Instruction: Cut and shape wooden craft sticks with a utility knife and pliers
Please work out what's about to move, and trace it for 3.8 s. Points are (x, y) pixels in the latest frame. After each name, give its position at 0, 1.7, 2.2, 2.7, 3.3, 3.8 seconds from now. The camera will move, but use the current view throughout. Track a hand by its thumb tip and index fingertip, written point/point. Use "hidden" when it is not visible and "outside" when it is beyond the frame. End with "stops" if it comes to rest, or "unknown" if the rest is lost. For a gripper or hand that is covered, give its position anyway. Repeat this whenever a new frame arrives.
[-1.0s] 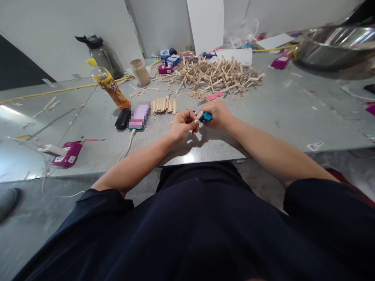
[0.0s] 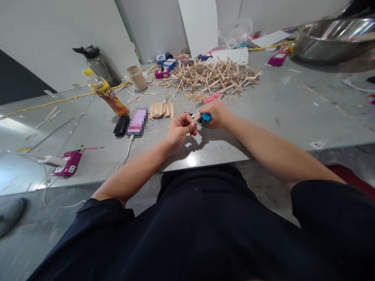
left hand: (203, 123)/(190, 126) (203, 116)/(189, 122) (203, 120)/(188, 124) (203, 122)/(189, 124) (202, 121)/(190, 125) (200, 122)/(188, 124)

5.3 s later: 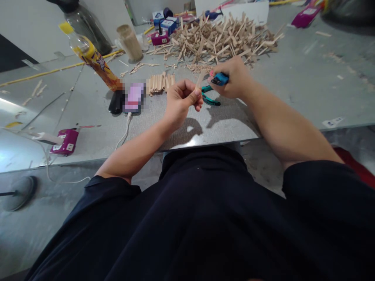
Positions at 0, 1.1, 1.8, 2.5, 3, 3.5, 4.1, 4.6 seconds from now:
blue utility knife: (220, 79) (208, 83) hidden (206, 79) (206, 79) (225, 87) (236, 97) (250, 96)
notched wooden craft stick: (199, 82) (193, 78) (198, 76) (204, 78) (200, 73) (179, 99) (183, 99) hidden
left hand: (204, 82)/(189, 94) (198, 81)/(188, 88) (191, 80)/(188, 81) (202, 82)/(197, 82) (198, 75)/(193, 84) (176, 98)/(168, 96) (180, 105)/(176, 98) unknown
right hand: (203, 92)/(206, 91) (197, 91)/(217, 88) (191, 82)/(201, 83) (199, 85)/(206, 86) (198, 70)/(207, 81) (224, 97)/(229, 84) (219, 96)/(220, 87) (221, 95)/(229, 83)

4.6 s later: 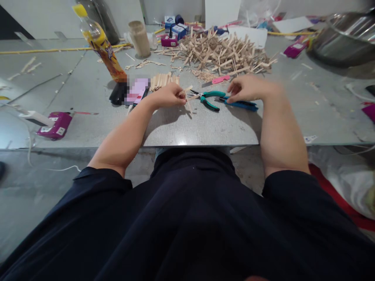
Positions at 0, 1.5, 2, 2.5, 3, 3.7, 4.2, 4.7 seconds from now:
right hand: (220, 102)/(228, 93) (199, 90)/(201, 94) (197, 95)/(206, 95) (196, 92)/(204, 94) (197, 88)/(200, 89) (200, 92)/(202, 94) (197, 95)/(205, 97) (202, 88)/(205, 90)

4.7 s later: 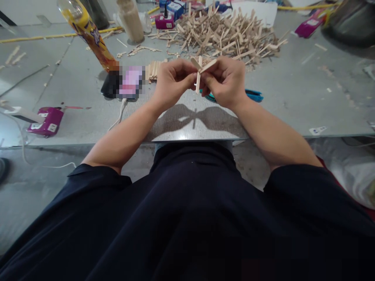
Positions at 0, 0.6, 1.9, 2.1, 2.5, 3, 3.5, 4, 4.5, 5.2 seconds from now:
notched wooden craft stick: (208, 66) (206, 69) (207, 66) (208, 65) (206, 57) (204, 66) (200, 61) (200, 64) (200, 60) (209, 70)
wooden craft stick cross piece: (199, 78) (198, 80) (199, 73) (198, 73) (200, 66) (203, 71) (200, 66) (196, 71) (196, 71) (198, 79)
left hand: (200, 73)/(196, 79) (199, 78)/(196, 81) (197, 74)/(196, 78) (199, 72)/(195, 77) (196, 69)/(191, 70) (197, 74)/(190, 80) (196, 71)/(186, 76) (200, 72)/(190, 74) (195, 74)/(189, 77) (188, 86)/(191, 75)
right hand: (200, 76)/(203, 78) (191, 79)/(202, 84) (190, 72)/(201, 84) (189, 73)/(199, 82) (193, 70)/(201, 75) (192, 76)/(201, 79) (192, 74)/(201, 80) (191, 76)/(201, 81) (192, 72)/(202, 79) (193, 72)/(206, 76)

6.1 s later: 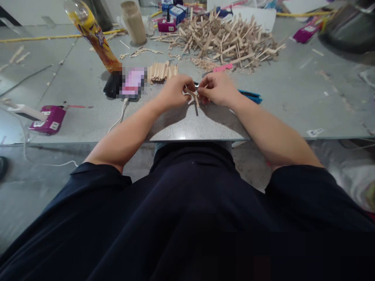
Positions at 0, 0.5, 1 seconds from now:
left hand: (188, 101)/(192, 93) (183, 89)/(189, 89) (183, 87)/(186, 88)
right hand: (189, 93)/(201, 91) (196, 92)/(196, 89) (195, 102)/(197, 101)

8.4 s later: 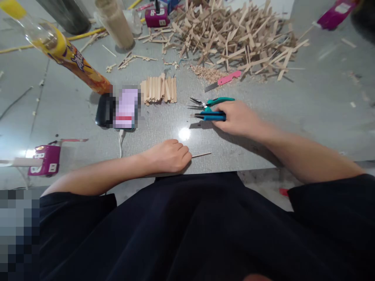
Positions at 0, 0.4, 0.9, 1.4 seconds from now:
blue utility knife: (216, 116) (260, 70) (270, 57) (227, 105)
teal-handled pliers: (209, 105) (242, 72) (258, 60) (220, 101)
plain wooden craft stick: (199, 155) (207, 122) (220, 139) (204, 147)
left hand: (186, 154)/(179, 160) (190, 121)/(188, 123) (205, 130)/(199, 135) (188, 141)/(180, 147)
right hand: (211, 122)/(215, 121) (235, 87)/(251, 89) (243, 73)/(259, 81) (222, 114)/(232, 113)

